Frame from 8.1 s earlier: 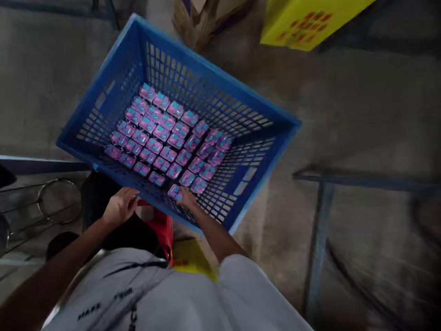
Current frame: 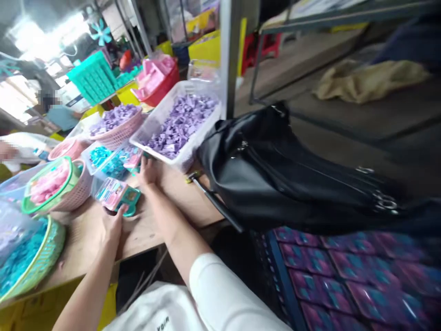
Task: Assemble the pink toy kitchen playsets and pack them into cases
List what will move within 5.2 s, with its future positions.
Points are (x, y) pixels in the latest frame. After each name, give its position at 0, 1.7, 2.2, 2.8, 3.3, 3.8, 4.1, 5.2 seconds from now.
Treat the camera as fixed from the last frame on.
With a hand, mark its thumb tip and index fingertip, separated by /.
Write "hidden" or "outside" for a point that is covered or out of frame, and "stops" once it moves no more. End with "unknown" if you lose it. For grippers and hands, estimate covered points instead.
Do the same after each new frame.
pink and teal toy kitchen with clear lid: (134, 162) (437, 315) (285, 217) (288, 217) (319, 225) (319, 225) (319, 225) hidden
pink and teal toy kitchen with clear lid: (118, 197) (292, 286) (384, 268) outside outside (427, 303) (403, 323) hidden
left hand: (122, 202)/(110, 199) (248, 290)/(229, 257) (276, 283)/(283, 235) (308, 300)/(322, 257) (366, 310)/(363, 265) (367, 313)/(370, 270) outside (293, 290)/(300, 292)
right hand: (137, 172)/(144, 158) (391, 304)/outside (276, 219)/(291, 217) (297, 218)/(298, 219) outside outside outside unknown

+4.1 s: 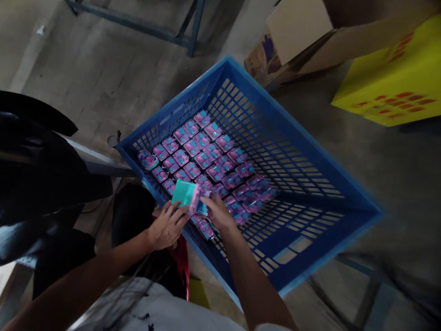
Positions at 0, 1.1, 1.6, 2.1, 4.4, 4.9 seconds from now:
left hand: (182, 230)/(190, 217) (155, 224)/(159, 220) unknown

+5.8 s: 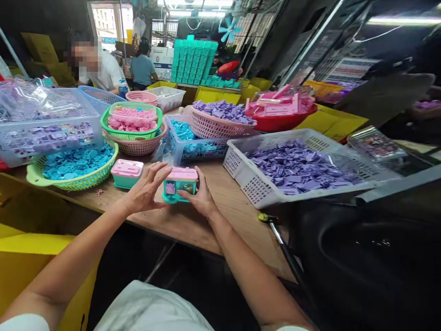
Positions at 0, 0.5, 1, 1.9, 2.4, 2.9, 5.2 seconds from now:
pink and teal toy kitchen base: (127, 174) (137, 175) (144, 180) (129, 170) hidden hidden (128, 162)
pink and teal toy kitchen base: (181, 184) (181, 182) (169, 179) (156, 178) hidden hidden (158, 167)
left hand: (169, 203)/(172, 168) (140, 180)/(141, 166) (151, 184)/(148, 168) (134, 195)/(144, 178) outside outside unknown
right hand: (177, 191)/(189, 168) (178, 183)/(184, 167) (166, 192)/(167, 167) (152, 189)/(159, 167) outside/(32, 330) (53, 328)/(56, 321) (190, 191)/(204, 163)

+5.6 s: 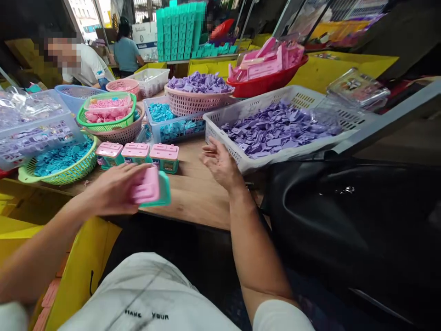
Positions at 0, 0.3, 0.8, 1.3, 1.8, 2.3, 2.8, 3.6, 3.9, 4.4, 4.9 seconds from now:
pink and teal toy kitchen base: (109, 154) (109, 154) (109, 154) (109, 154) (109, 154) (112, 160) (121, 164) (116, 158) stops
pink and teal toy kitchen base: (136, 154) (136, 154) (136, 154) (136, 154) (136, 154) (136, 154) (144, 164) (139, 156) (141, 155) (140, 147) (140, 147)
pink and teal toy kitchen base: (165, 157) (165, 157) (162, 162) (160, 163) (160, 163) (161, 162) (172, 168) (168, 161) (170, 159) stops
pink and teal toy kitchen base: hidden (194, 179) (197, 175) (191, 164) (188, 164) (194, 168) (208, 175) (201, 165) (201, 161) (201, 155) (201, 155)
right hand: (197, 158)/(205, 139) (236, 177)/(238, 170) (182, 181)/(190, 177) (190, 172)/(190, 157) (182, 169)/(182, 151) (164, 168)/(164, 148) (175, 175)/(174, 157) (168, 170)/(172, 147) (166, 166)/(170, 146) (165, 163)/(167, 144) (267, 120)/(259, 120)

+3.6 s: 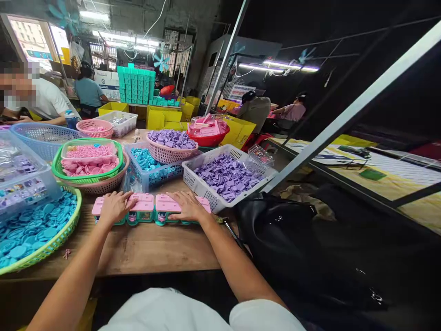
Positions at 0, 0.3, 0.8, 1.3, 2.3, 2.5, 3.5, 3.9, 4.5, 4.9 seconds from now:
pink and teal toy kitchen base: (140, 208) (141, 206) (141, 199) stops
pink and teal toy kitchen base: (196, 210) (197, 207) (196, 201) stops
handful of purple plastic parts: hidden hidden hidden hidden (211, 161) (212, 160) (207, 161) (202, 176) (188, 211) hidden
left hand: (137, 199)/(134, 193) (134, 197)/(132, 194) (158, 154)/(151, 157) (206, 162)/(206, 162) (210, 154)/(216, 157) (214, 152)/(216, 156) unknown
right hand: (169, 218)/(167, 194) (167, 215)/(166, 193) (168, 214)/(165, 193) (232, 171)/(226, 170) (218, 158)/(216, 156) (219, 157)/(215, 155) (214, 160)/(211, 157) (222, 176)/(220, 172) (215, 231)/(212, 228) (207, 192)/(206, 195)

